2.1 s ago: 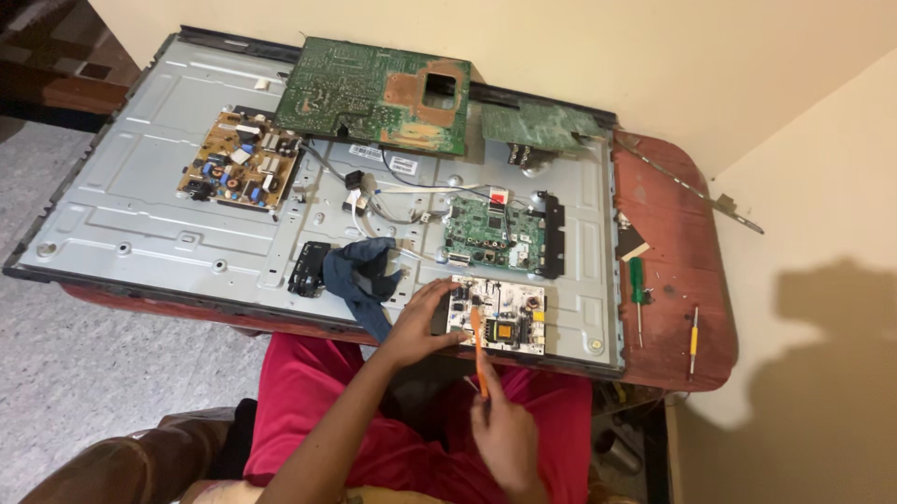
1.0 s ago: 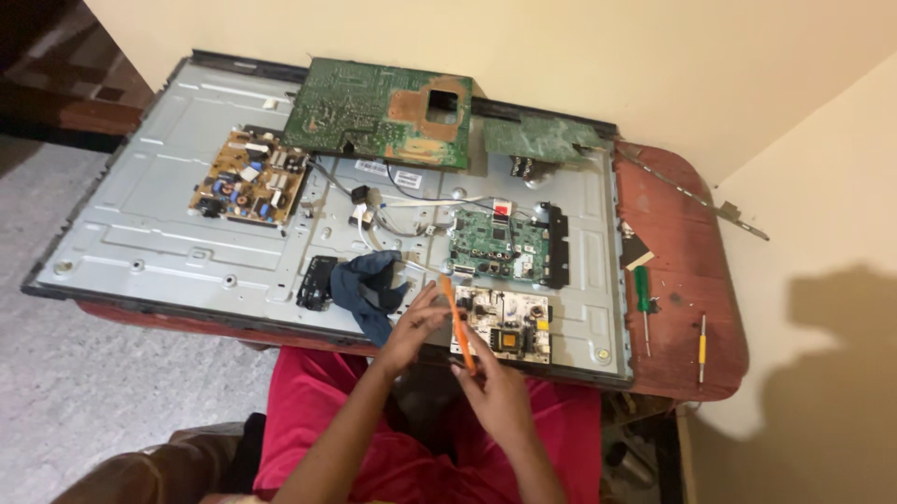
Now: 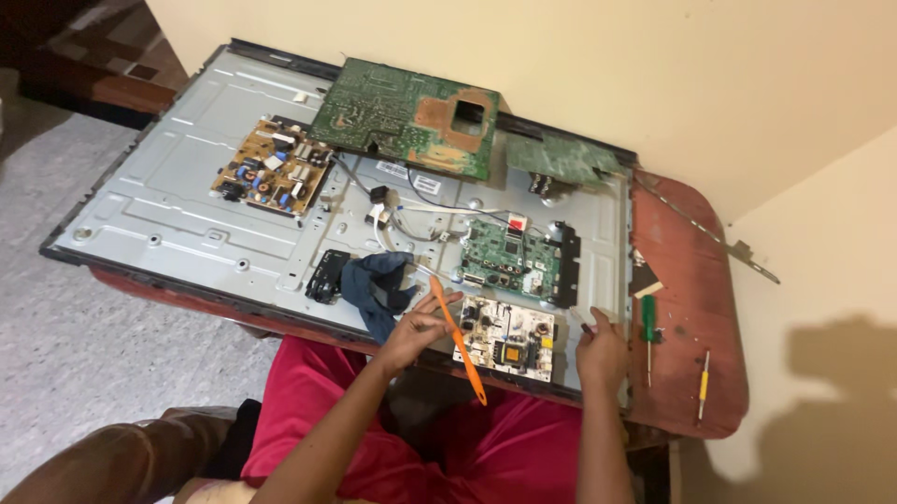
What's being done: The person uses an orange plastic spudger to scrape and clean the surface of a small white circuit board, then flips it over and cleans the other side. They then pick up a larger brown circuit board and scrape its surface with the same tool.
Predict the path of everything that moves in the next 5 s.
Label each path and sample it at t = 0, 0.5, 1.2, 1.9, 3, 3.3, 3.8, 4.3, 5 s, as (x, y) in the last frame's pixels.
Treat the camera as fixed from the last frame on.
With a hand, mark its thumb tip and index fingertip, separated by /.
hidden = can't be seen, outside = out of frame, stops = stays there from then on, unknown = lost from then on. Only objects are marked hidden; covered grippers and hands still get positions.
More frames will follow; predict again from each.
orange plastic cleaning tool: (458, 340) (459, 335) (513, 337) (523, 351) (491, 332) (489, 344) (479, 371) (502, 382) (497, 382)
left hand: (451, 330)/(460, 329) (450, 328)/(460, 328) (468, 350)/(459, 299) (477, 360)/(472, 302) (477, 360)/(459, 285) (475, 354)/(463, 287) (471, 362)/(473, 298) (479, 363)/(475, 299) (480, 377)/(475, 306)
right hand: (587, 337)/(591, 312) (494, 346)/(503, 327) (515, 354)/(519, 327) (531, 382)/(528, 354) (500, 359)/(498, 334) (496, 383)/(497, 351) (490, 402)/(490, 374) (513, 417)/(514, 388) (500, 417)/(506, 384)

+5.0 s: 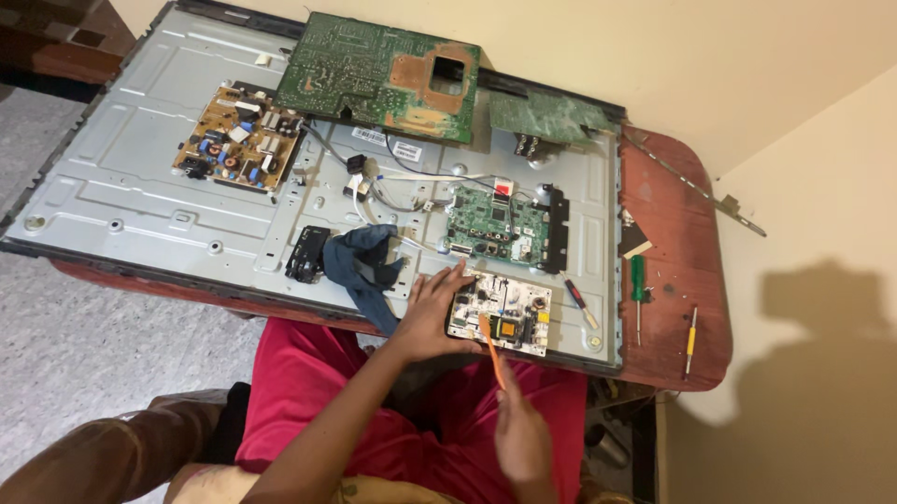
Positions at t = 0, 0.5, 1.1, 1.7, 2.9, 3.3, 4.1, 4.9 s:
orange plastic cleaning tool: (495, 357) (491, 331) (490, 331) (520, 329) (531, 346) (548, 341) (564, 348) (529, 365)
right hand: (499, 392)/(504, 359) (483, 376)/(495, 335) (489, 379)/(497, 338) (518, 365)/(525, 325) (530, 385)/(538, 347) (549, 377)/(554, 340) (560, 364)/(567, 334) (524, 397)/(528, 363)

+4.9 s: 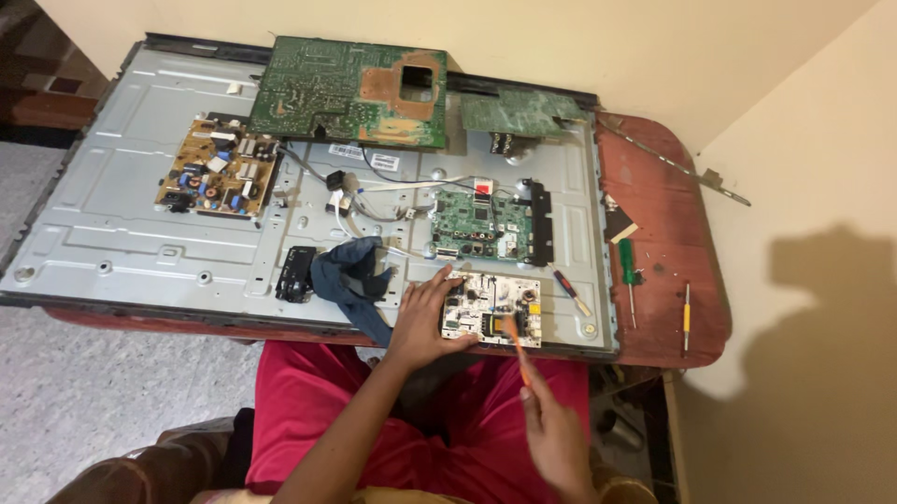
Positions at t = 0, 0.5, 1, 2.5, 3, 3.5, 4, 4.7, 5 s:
orange plastic cleaning tool: (521, 358) (507, 365) (523, 353) (495, 354) (501, 344) (559, 358) (541, 357) (494, 358) (469, 334)
right hand: (519, 390)/(521, 356) (517, 393)/(513, 361) (519, 394)/(519, 360) (514, 372)/(514, 355) (518, 352)/(519, 343) (578, 368)/(582, 353) (557, 369)/(561, 354) (503, 383)/(502, 357) (480, 362)/(478, 337)

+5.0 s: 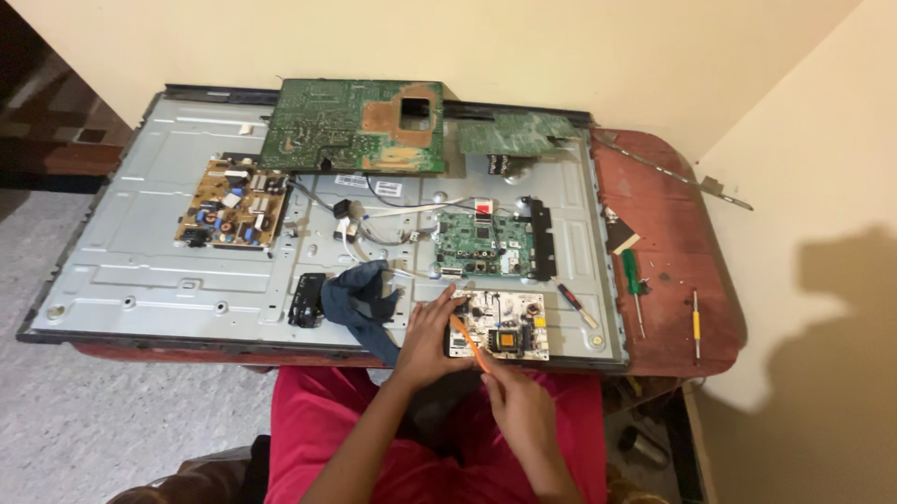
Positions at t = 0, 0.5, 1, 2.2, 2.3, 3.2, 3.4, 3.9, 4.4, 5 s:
orange plastic cleaning tool: (475, 350) (498, 347) (487, 350) (486, 333) (485, 332) (496, 329) (489, 333) (488, 351) (490, 373) (490, 374)
right hand: (487, 377)/(484, 352) (507, 376)/(506, 351) (494, 382)/(493, 353) (494, 361)/(490, 334) (493, 359)/(489, 332) (503, 354)/(500, 328) (496, 365)/(494, 336) (494, 375)/(489, 349) (508, 401)/(505, 375) (507, 399)/(503, 372)

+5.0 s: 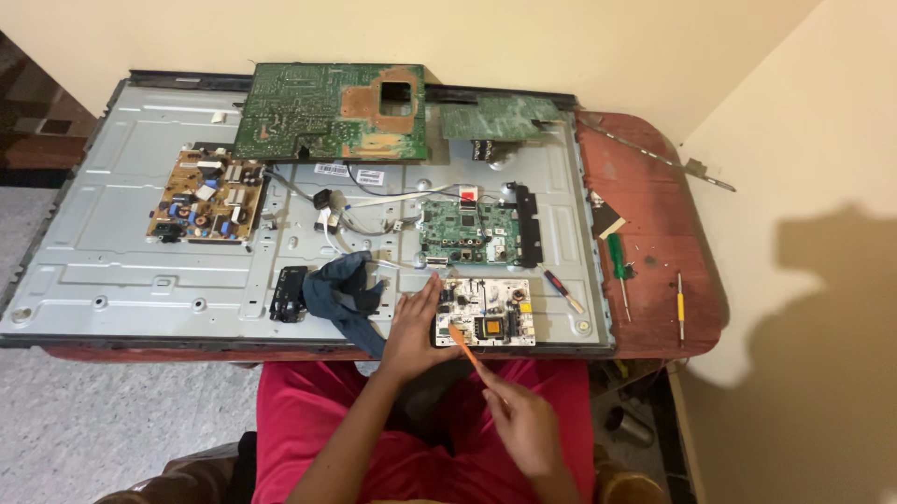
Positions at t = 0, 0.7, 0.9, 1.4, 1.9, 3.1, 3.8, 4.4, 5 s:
orange plastic cleaning tool: (474, 361) (521, 316) (510, 318) (506, 314) (519, 326) (524, 355) (546, 352) (558, 348) (564, 329)
right hand: (491, 386)/(487, 359) (527, 335)/(526, 311) (516, 341)/(513, 315) (513, 336)/(512, 310) (527, 347)/(525, 325) (531, 387)/(531, 358) (549, 378)/(555, 355) (576, 365)/(575, 349) (588, 340)/(581, 326)

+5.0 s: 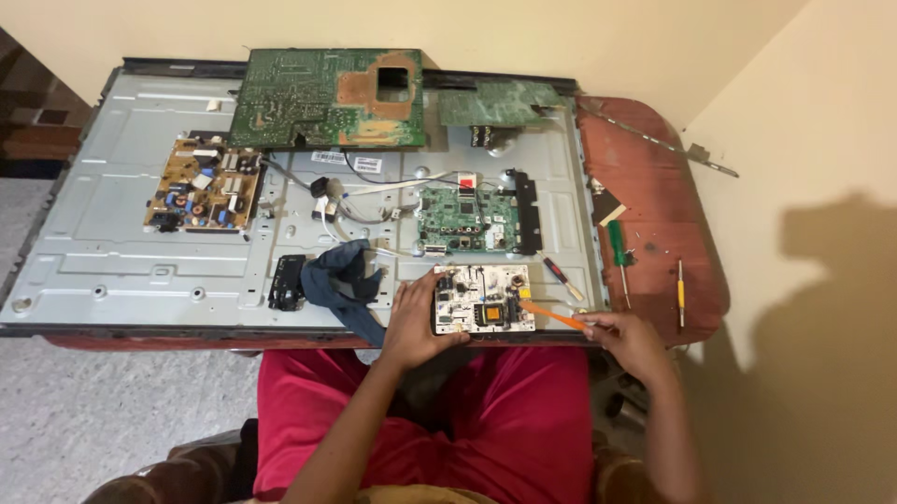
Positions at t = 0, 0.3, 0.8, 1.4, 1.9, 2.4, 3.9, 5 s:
orange plastic cleaning tool: (565, 319) (564, 325) (554, 318) (559, 304) (568, 295) (547, 297) (543, 304) (535, 302)
right hand: (589, 331)/(582, 317) (592, 334)/(588, 324) (591, 330)/(589, 321) (580, 317)/(580, 309) (578, 310)/(581, 303) (572, 315)/(574, 306) (573, 322)/(576, 312) (559, 321)/(559, 311)

